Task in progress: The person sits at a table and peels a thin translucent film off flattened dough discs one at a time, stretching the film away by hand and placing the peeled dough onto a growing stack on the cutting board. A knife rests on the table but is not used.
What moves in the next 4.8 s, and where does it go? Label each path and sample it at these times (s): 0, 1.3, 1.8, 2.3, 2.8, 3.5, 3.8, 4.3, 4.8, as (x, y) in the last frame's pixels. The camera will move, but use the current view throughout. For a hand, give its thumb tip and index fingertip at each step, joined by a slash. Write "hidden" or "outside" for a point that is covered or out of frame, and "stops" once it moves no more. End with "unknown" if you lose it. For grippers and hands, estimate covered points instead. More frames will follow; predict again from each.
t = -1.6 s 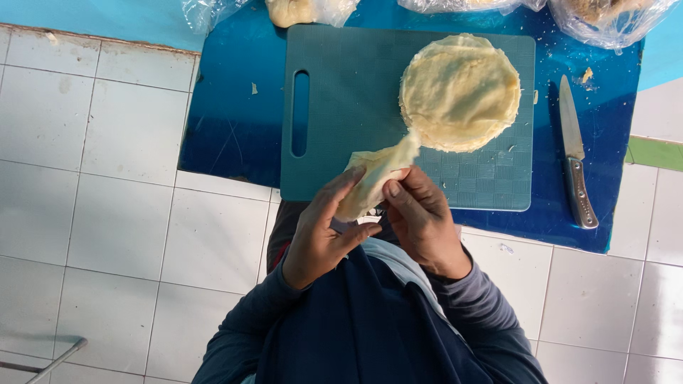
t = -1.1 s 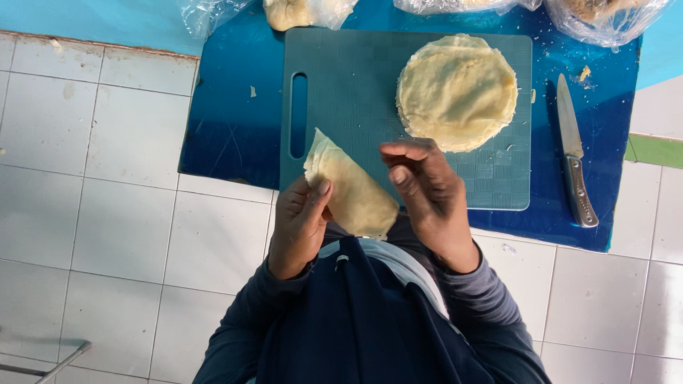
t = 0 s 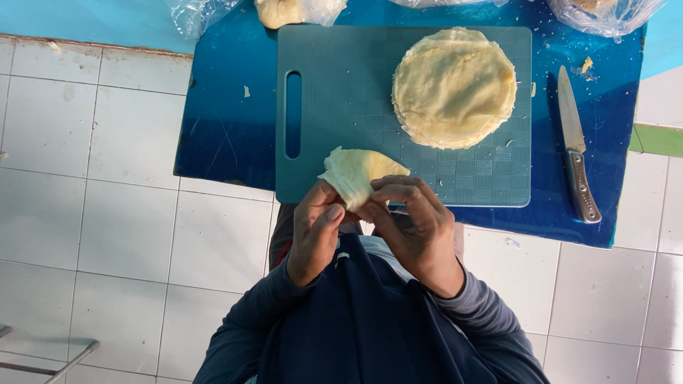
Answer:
pale layered dough disc: (361, 177) (365, 187) (365, 187) (370, 188) (371, 183) (372, 198) (363, 210) (356, 216) (323, 205)
thin translucent dough sheet: hidden hidden hidden hidden hidden hidden (399, 204) (395, 207) (412, 196)
left hand: (343, 197)/(352, 186) (363, 217)/(356, 204) (364, 220)/(356, 211) (368, 223)/(360, 219) (366, 222)/(360, 213) (371, 208)/(357, 195) (345, 198)/(353, 182) (351, 198)/(343, 192) (297, 188)/(294, 181)
right hand: (365, 208)/(379, 192) (385, 209)/(390, 196) (368, 244)/(383, 210) (392, 208)/(402, 201) (384, 202)/(400, 193) (396, 199)/(394, 193) (414, 189)/(407, 186) (416, 184)/(411, 185) (462, 166)/(454, 168)

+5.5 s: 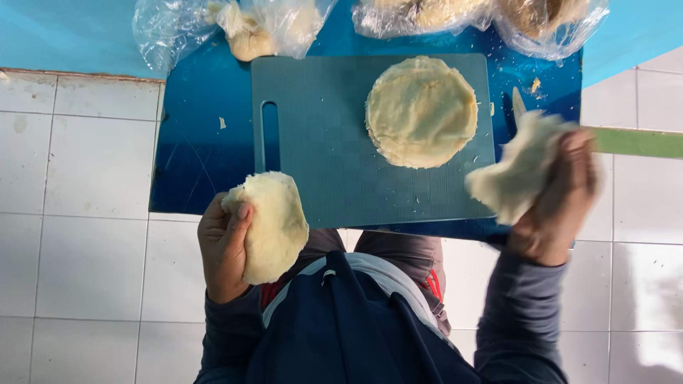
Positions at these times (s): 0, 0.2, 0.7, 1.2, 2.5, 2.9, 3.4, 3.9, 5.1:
pale layered dough disc: (271, 226) (273, 225) (273, 224) (309, 215) (349, 189) (359, 208) (345, 219) (347, 237) (351, 218)
thin translucent dough sheet: (518, 169) (545, 118) (423, 105) (423, 112) stops
left hand: (244, 205)/(250, 204) (245, 207)/(253, 207) (246, 208)/(253, 205) (286, 207)/(299, 200) (284, 186)/(307, 154) (336, 226)/(329, 188) (325, 219)/(333, 211) (328, 215)/(337, 221) (331, 202)/(336, 206)
right hand: (576, 136)/(555, 134) (592, 57)/(576, 61) (396, 144)/(388, 121) (388, 183)/(391, 154) (382, 204)/(389, 196) (369, 210)/(369, 194) (362, 215)/(362, 201) (365, 220)/(341, 214) (361, 227)/(357, 223)

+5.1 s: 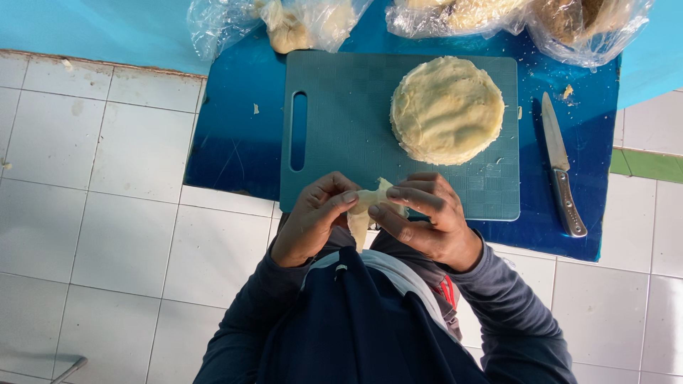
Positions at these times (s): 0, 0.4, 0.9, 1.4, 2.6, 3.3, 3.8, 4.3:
pale layered dough disc: (367, 209) (369, 215) (370, 214) (373, 221) (361, 178) (360, 208) (361, 213) (363, 212)
left hand: (349, 193)/(354, 198) (355, 203)/(361, 193) (351, 203)/(343, 201) (360, 216)/(365, 202) (349, 191)/(350, 181) (334, 180)/(338, 189) (353, 211)/(347, 196) (348, 206)/(338, 196)
right hand: (376, 218)/(372, 211) (383, 225)/(385, 218) (393, 225)/(396, 220) (388, 221)/(401, 205) (386, 194)/(393, 177) (393, 187)/(382, 177) (383, 202)/(387, 192) (371, 214)/(381, 189)

